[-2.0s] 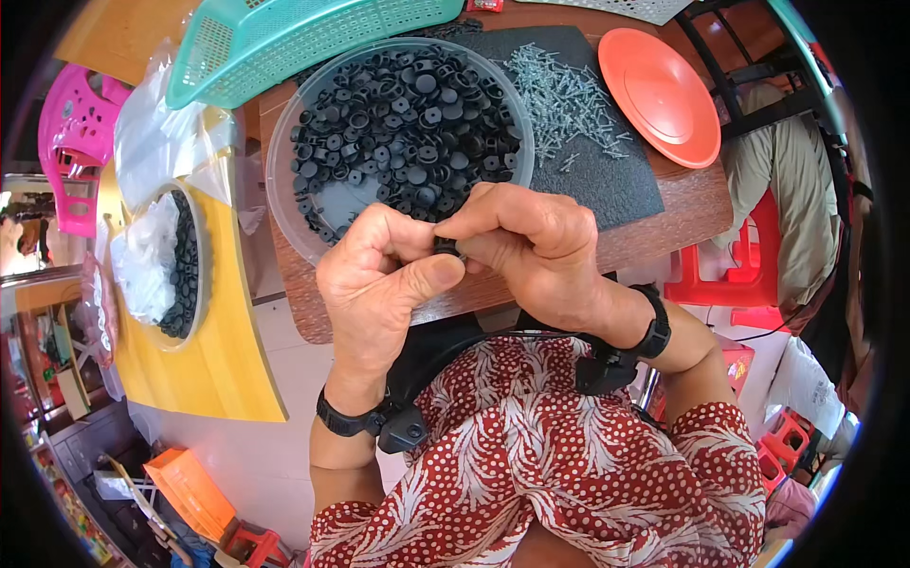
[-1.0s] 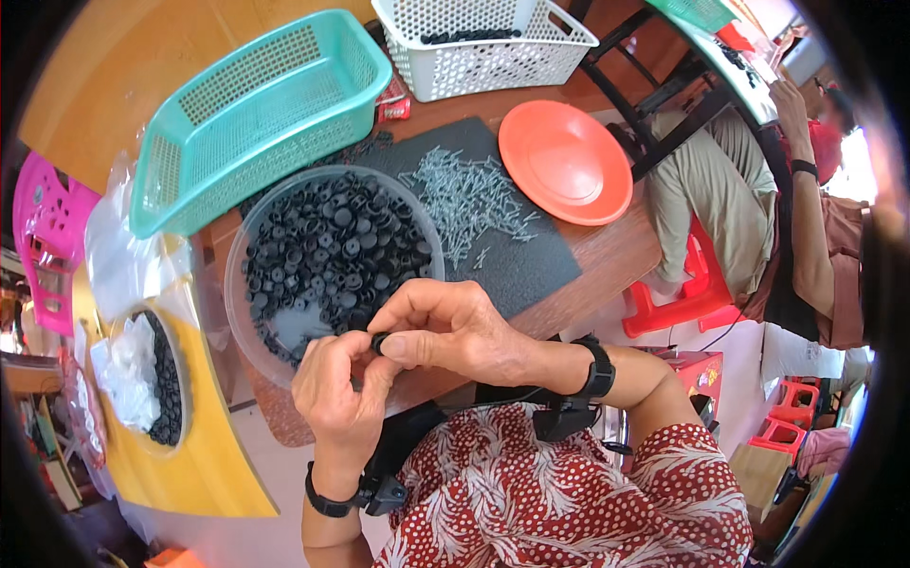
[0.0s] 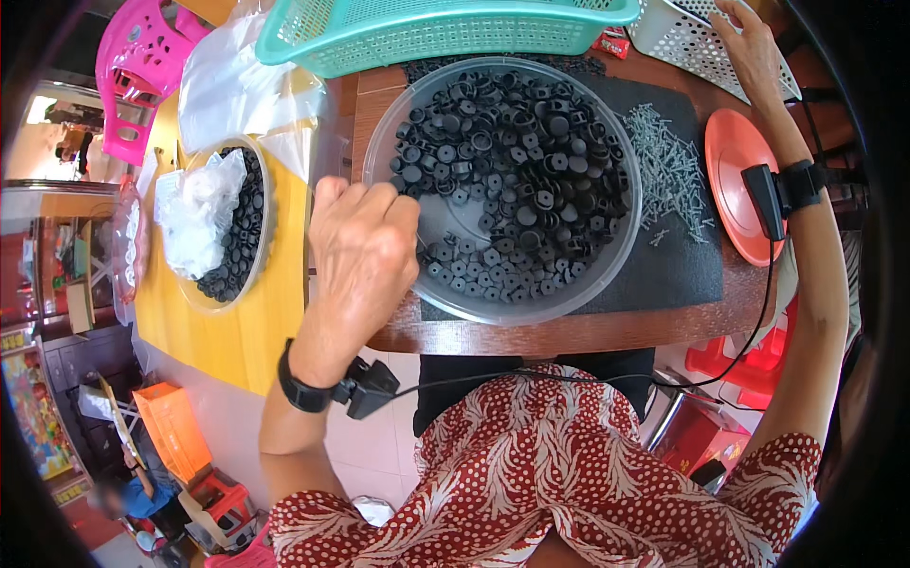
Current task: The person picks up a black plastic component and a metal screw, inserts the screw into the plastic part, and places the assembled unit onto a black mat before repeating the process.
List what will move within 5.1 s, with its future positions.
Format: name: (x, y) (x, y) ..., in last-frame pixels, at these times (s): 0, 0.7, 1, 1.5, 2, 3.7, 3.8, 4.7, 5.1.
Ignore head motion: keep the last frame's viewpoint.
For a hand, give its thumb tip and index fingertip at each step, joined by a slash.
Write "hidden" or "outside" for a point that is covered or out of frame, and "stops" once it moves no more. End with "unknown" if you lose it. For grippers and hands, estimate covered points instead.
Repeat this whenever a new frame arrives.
small black plastic insert: hidden hidden hidden hidden hidden (520, 237) (527, 239) (547, 247) (537, 272)
left hand: (402, 226)/(403, 227) (413, 211)/(413, 215) (409, 209)/(407, 208) (433, 62)/(426, 63) (428, 91)/(407, 103) (532, 261)/(523, 226) (536, 262)/(527, 227) (554, 259)/(558, 226) (545, 243)/(551, 229)
right hand: (720, 24)/(727, 13) (726, 86)/(721, 73) (718, 137)/(719, 120) (705, 175)/(703, 159) (692, 183)/(687, 172) (580, 265)/(587, 230) (569, 270)/(580, 236) (591, 257)/(584, 225) (588, 264)/(592, 229)

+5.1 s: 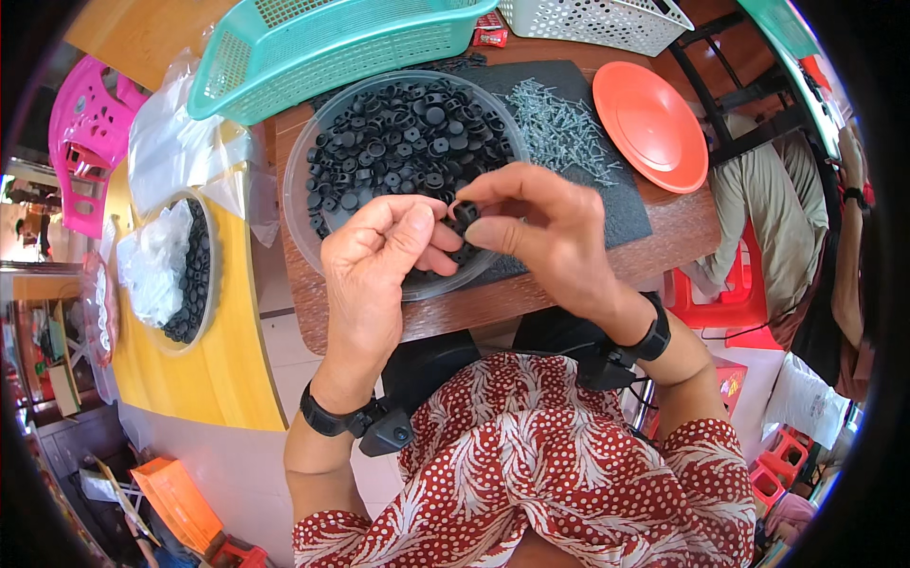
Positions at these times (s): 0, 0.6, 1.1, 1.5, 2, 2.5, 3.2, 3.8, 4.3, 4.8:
round black plastic cap: (465, 214) (454, 209) (495, 196) (516, 187) (519, 189) (505, 198) (483, 210) (480, 215) (551, 194) hidden
small black plastic insert: (430, 243) (425, 279) hidden hidden hidden hidden hidden hidden hidden hidden
left hand: (429, 214)/(438, 204) (409, 199)/(445, 220) (331, 129)/(350, 143) (267, 80)/(280, 90) (281, 93)/(287, 94) (319, 140)/(323, 123) (375, 221)/(373, 200) (365, 240)/(366, 221) (386, 228)/(396, 213) (389, 226)/(396, 212)
right hand: (479, 225)/(472, 191) (472, 223)/(464, 197) (504, 214)/(503, 181) (522, 206)/(524, 175) (527, 211)/(526, 179) unknown

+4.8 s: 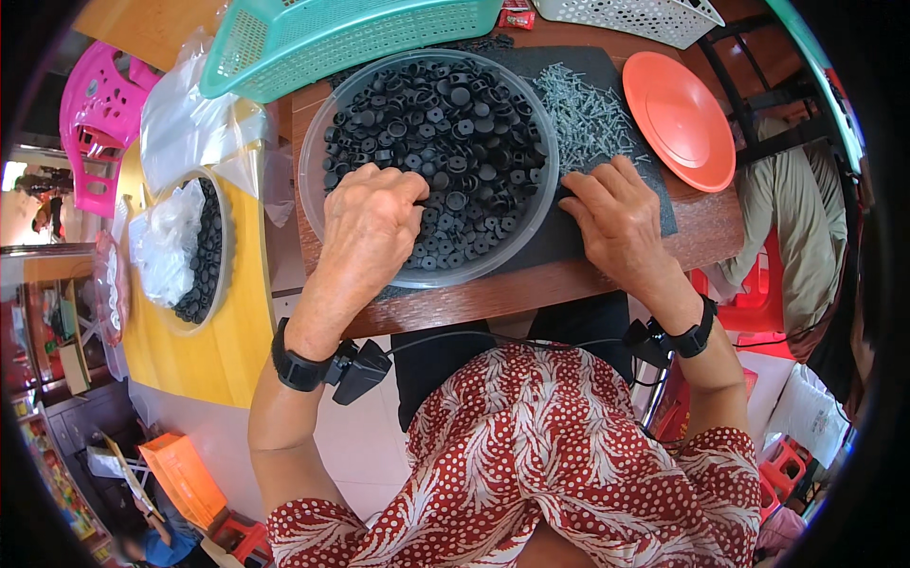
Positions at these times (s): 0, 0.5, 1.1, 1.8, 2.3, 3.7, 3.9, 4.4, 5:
black plastic disc with hole: hidden hidden hidden hidden (449, 222) (429, 231) (455, 235) (482, 244) (498, 241)
left hand: (408, 209)/(416, 195) (401, 217)/(396, 208) (395, 207)/(402, 190) (412, 202)/(404, 198) (440, 218)/(440, 200) (427, 237)/(430, 212) (439, 235)/(440, 208) (476, 252)/(477, 224) (488, 248)/(491, 221)
right hand: (575, 203)/(576, 189) (573, 209)/(572, 191) (583, 207)/(584, 186) (584, 211)/(585, 193) (516, 233)/(516, 212) (723, 312)/(673, 22) (771, 326)/(723, 41) (760, 200)/outside (573, 211)/(573, 176)

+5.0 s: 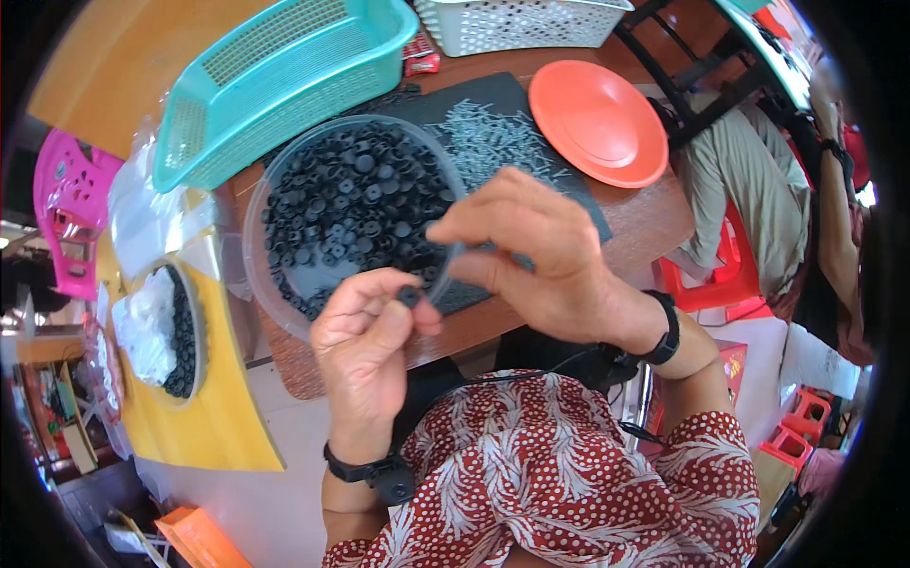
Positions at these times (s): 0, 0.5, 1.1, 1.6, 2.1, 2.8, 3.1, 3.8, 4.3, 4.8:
black plastic disc with hole: (408, 297) (390, 301) (392, 303) (396, 301) (398, 300) (450, 271) (493, 232) (455, 229) (417, 239) (393, 269)
silver metal screw: hidden hidden hidden (507, 206) (508, 208) (503, 229) (510, 249) (481, 260) (440, 276) (429, 264)
left hand: (397, 306)/(401, 279) (382, 303)/(387, 289) (387, 312)/(386, 288) (390, 310)/(388, 286) (391, 309)/(389, 286) (453, 280)/(441, 260) (496, 241)/(487, 222) (466, 233)/(452, 216) (415, 249)/(408, 229) (382, 276)/(385, 249)
right hand: (471, 255)/(457, 226) (536, 217)/(529, 210) (522, 212)/(528, 213) (525, 207)/(518, 194) (527, 208)/(518, 191) (523, 233)/(519, 215) (527, 257)/(520, 238) (518, 221)/(517, 212) (457, 294)/(454, 274) (443, 271)/(444, 260)

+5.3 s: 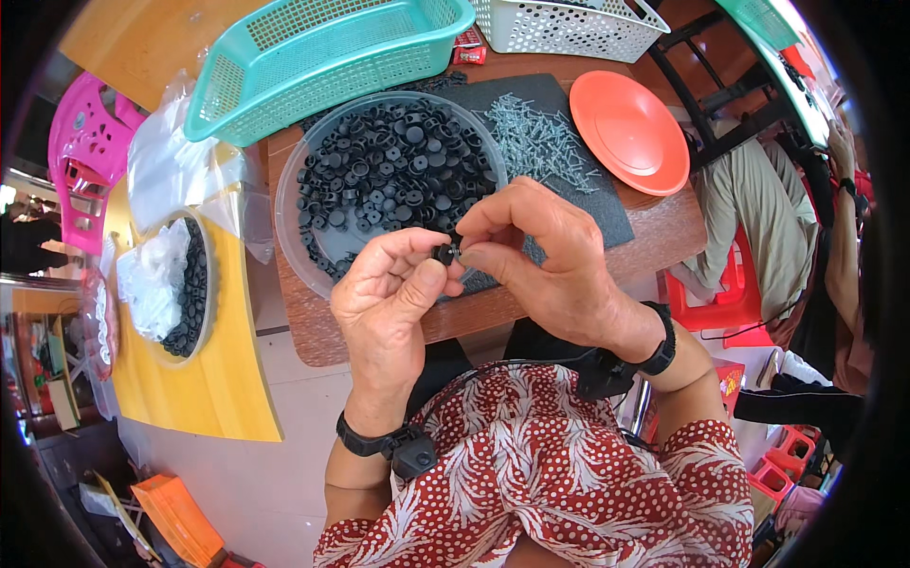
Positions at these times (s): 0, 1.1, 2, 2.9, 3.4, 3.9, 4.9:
round black plastic cap: (521, 214) (521, 214) (471, 243) (451, 264) (431, 266) (415, 264) (407, 263)
black plastic disc with hole: (444, 254) (413, 250) (441, 262) (427, 276) (411, 278) (406, 277) (395, 276)
silver metal screw: (456, 253) (423, 247) (451, 260) hidden hidden hidden hidden
left hand: (435, 259)/(433, 234) (411, 257)/(402, 236) (430, 270)/(429, 245) (434, 287)/(416, 265) (414, 288)/(394, 268) unknown
right hand: (478, 253)/(475, 229) (533, 206)/(531, 186) (488, 257)/(473, 223) (465, 270)/(446, 244) (444, 272)/(424, 245) (433, 270)/(410, 244) (425, 264)/(405, 243)

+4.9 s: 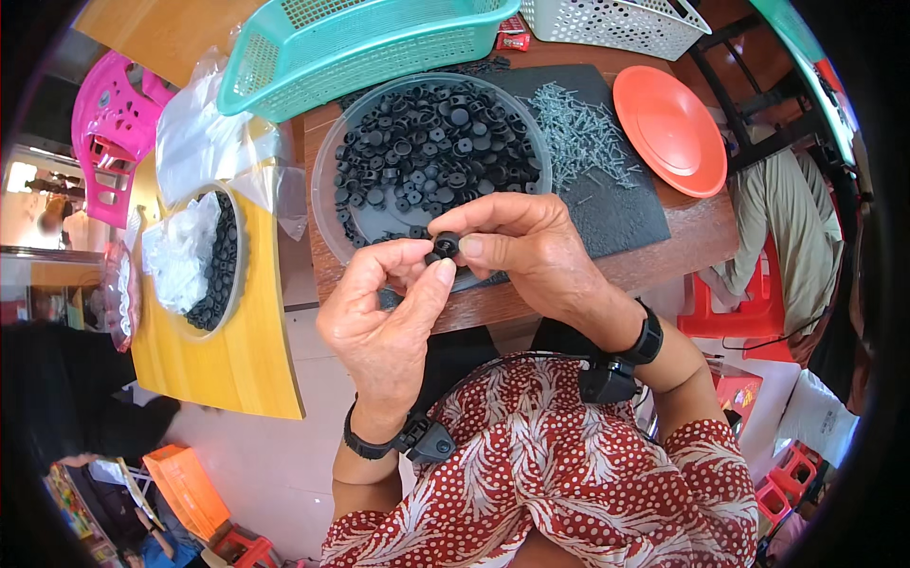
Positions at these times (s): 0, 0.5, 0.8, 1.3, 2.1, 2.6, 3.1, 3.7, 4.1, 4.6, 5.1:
black plastic disc with hole: (434, 258) (427, 259) (427, 258) (426, 259) (430, 257) (437, 257) (443, 261) (445, 261) (453, 262) (457, 259) (459, 258)
left hand: (440, 263)/(423, 250) (436, 268)/(415, 248) (434, 265)/(412, 246) (434, 266)/(412, 250) (436, 265)/(414, 247) (450, 266)/(421, 238) (457, 271)/(427, 245) (456, 271)/(427, 252) (459, 274)/(436, 260) (467, 268)/(438, 231) (472, 268)/(446, 230)
right hand: (465, 247)/(445, 225) (458, 243)/(438, 221) (457, 243)/(437, 222) (455, 248)/(436, 227) (457, 247)/(435, 226) (462, 241)/(445, 225) (468, 251)/(454, 234) (468, 251)/(453, 231) (469, 250)/(456, 234) (474, 248)/(462, 229) (474, 241)/(465, 229)

